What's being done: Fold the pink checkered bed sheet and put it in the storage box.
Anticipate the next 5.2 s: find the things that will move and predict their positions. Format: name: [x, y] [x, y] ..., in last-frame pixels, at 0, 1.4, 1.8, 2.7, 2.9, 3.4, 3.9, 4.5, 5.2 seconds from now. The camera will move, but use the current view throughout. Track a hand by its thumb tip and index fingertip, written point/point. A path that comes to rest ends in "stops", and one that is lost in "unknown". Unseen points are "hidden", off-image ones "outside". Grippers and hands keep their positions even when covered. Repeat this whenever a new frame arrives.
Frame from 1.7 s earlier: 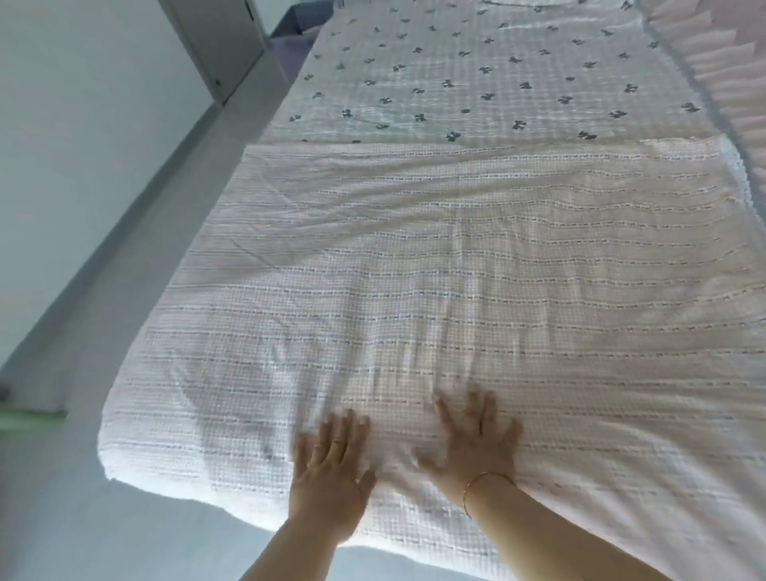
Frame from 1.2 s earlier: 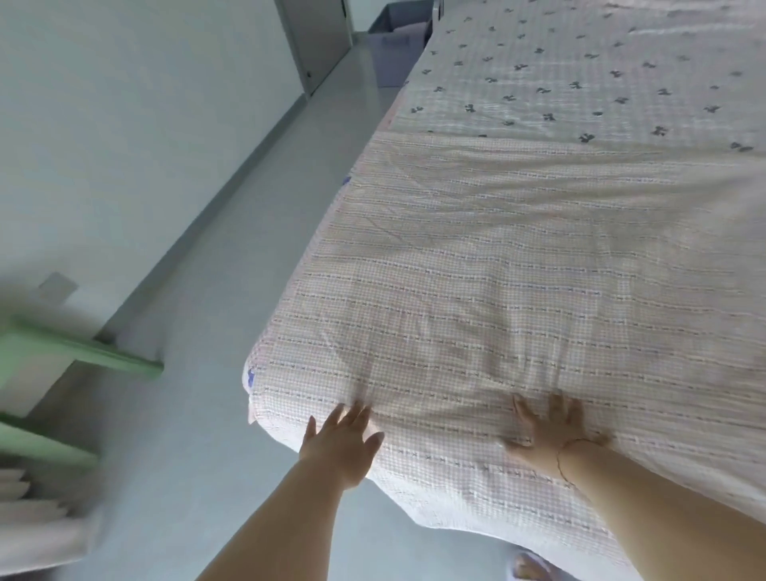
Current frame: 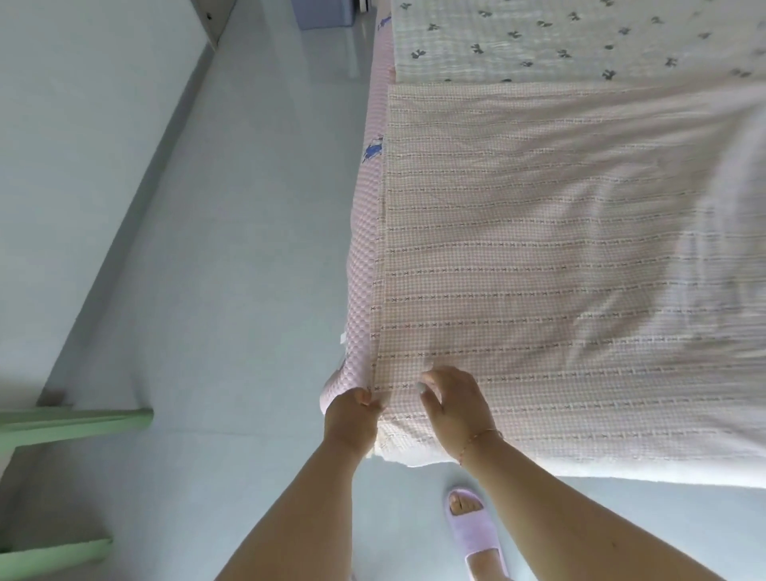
pink checkered bed sheet: [574, 287] [587, 339] [642, 377] [660, 447] [647, 441] [610, 472] [616, 494] [726, 556] outside
left hand: [384, 392]/[377, 407] [435, 497]/[432, 482] [448, 514]/[463, 517] [437, 538]/[461, 531] [424, 533]/[440, 524] outside outside outside outside
right hand: [420, 384]/[420, 377] [454, 501]/[435, 502] outside [448, 579]/[445, 569] outside outside outside outside outside

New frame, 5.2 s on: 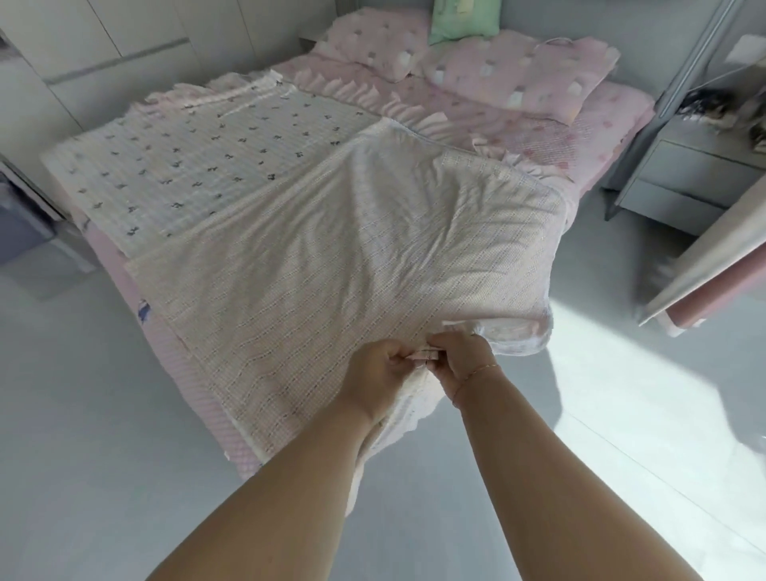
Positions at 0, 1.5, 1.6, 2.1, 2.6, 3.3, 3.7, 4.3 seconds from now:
pink checkered bed sheet: [371, 264] [226, 179] [233, 190] [241, 218] [238, 220] [288, 215] [297, 190] [293, 192]
left hand: [421, 359]/[424, 364] [129, 187]/[128, 203] [134, 199]/[136, 220] [158, 244]/[167, 243] [175, 254]/[194, 254] [224, 238]/[241, 232] [229, 216]/[247, 207] [226, 202]/[229, 192]
right hand: [425, 346]/[431, 342] [133, 217]/[130, 214] [133, 226]/[131, 227] [182, 283]/[173, 279] [211, 278]/[198, 282] [296, 212]/[303, 225] [301, 175]/[312, 180] [254, 189]/[265, 191]

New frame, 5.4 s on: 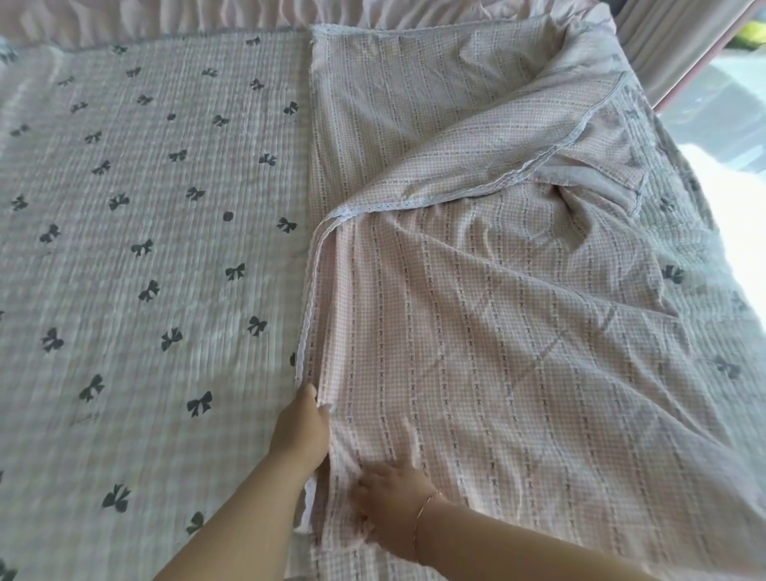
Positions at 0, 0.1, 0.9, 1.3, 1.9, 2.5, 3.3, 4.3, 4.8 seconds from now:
pink checkered bed sheet: [491, 281] [490, 284] [495, 279] [486, 306] [490, 299] [490, 304] [483, 266] [377, 247] [96, 304]
left hand: [325, 401]/[311, 386] [317, 409]/[303, 395] [351, 411]/[330, 362] [343, 449]/[338, 430] [321, 438]/[285, 438] [322, 524]/[295, 509] [381, 360]/[347, 362] [276, 319]/[276, 307] outside
right hand: [372, 539]/[366, 499] [372, 524]/[364, 516] [371, 444]/[368, 427] [372, 579]/[363, 499] [369, 516]/[359, 480] [368, 530]/[364, 533] [629, 341]/[683, 341] [407, 397]/[396, 389] outside

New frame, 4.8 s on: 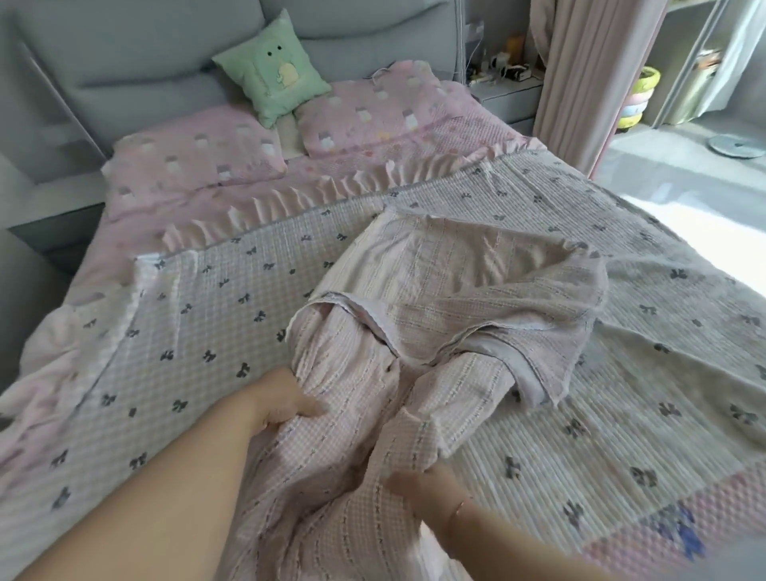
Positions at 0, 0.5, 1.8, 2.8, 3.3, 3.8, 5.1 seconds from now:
pink checkered bed sheet: [413, 359] [364, 396] [430, 326] [395, 330] [388, 347] [420, 341] [437, 379]
left hand: [334, 415]/[328, 388] [244, 429]/[233, 415] [389, 275]/[399, 282] [409, 317]/[398, 322] [445, 356]/[433, 348] [488, 374]/[486, 378] [358, 355]/[348, 344]
right hand: [379, 492]/[387, 476] [281, 493]/[285, 512] [495, 256]/[499, 256] [491, 302]/[511, 312] [549, 283]/[555, 288] [576, 285]/[576, 293] [431, 318]/[431, 312]

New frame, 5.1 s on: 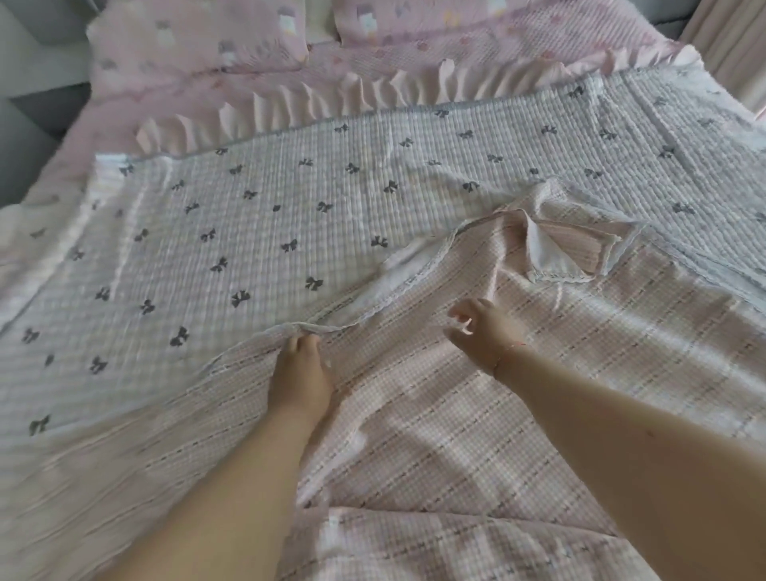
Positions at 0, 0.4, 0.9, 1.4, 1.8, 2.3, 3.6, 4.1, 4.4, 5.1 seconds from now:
pink checkered bed sheet: [431, 419] [409, 409] [424, 394] [495, 359] [502, 329] [478, 358] [498, 449] [500, 456] [512, 476] hidden
left hand: [322, 359]/[314, 337] [322, 343]/[295, 304] [334, 327]/[325, 298] [458, 339]/[431, 279] [464, 337]/[433, 272] [430, 296]/[414, 262] [414, 395]/[370, 392] [457, 470]/[426, 447] [422, 369]/[428, 365] unknown
right hand: [444, 327]/[447, 316] [423, 369]/[415, 333] [486, 315]/[492, 305] [546, 246]/[533, 265] [517, 190]/[533, 165] [489, 295]/[511, 266] [468, 502]/[470, 524] [503, 545]/[496, 548] [623, 506]/[606, 486] unknown

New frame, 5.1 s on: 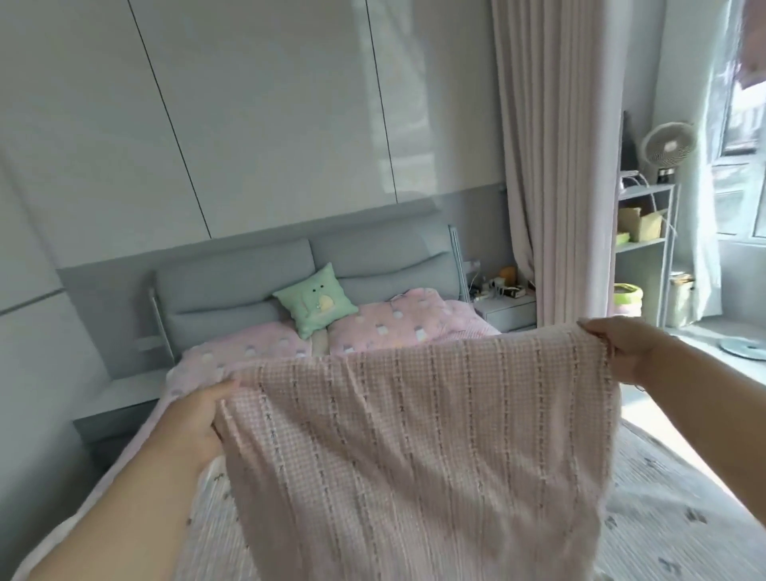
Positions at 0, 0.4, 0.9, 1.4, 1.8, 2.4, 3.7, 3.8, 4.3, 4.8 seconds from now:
pink checkered bed sheet: [425, 461] [396, 425] [409, 450] [408, 489] [403, 508] [426, 487] outside outside [423, 560] [406, 526]
left hand: [247, 379]/[255, 380] [170, 298]/[179, 295] [188, 357]/[196, 323] [202, 407]/[212, 373] [233, 406]/[235, 362] [250, 406]/[245, 408] outside outside outside [287, 508]/[287, 514]
right hand: [575, 329]/[577, 332] [555, 224]/[548, 231] [561, 245]/[553, 239] [564, 327]/[543, 308] [547, 344]/[522, 313] [534, 335]/[545, 340] outside outside [550, 530]/[554, 533] [496, 438]/[495, 437]

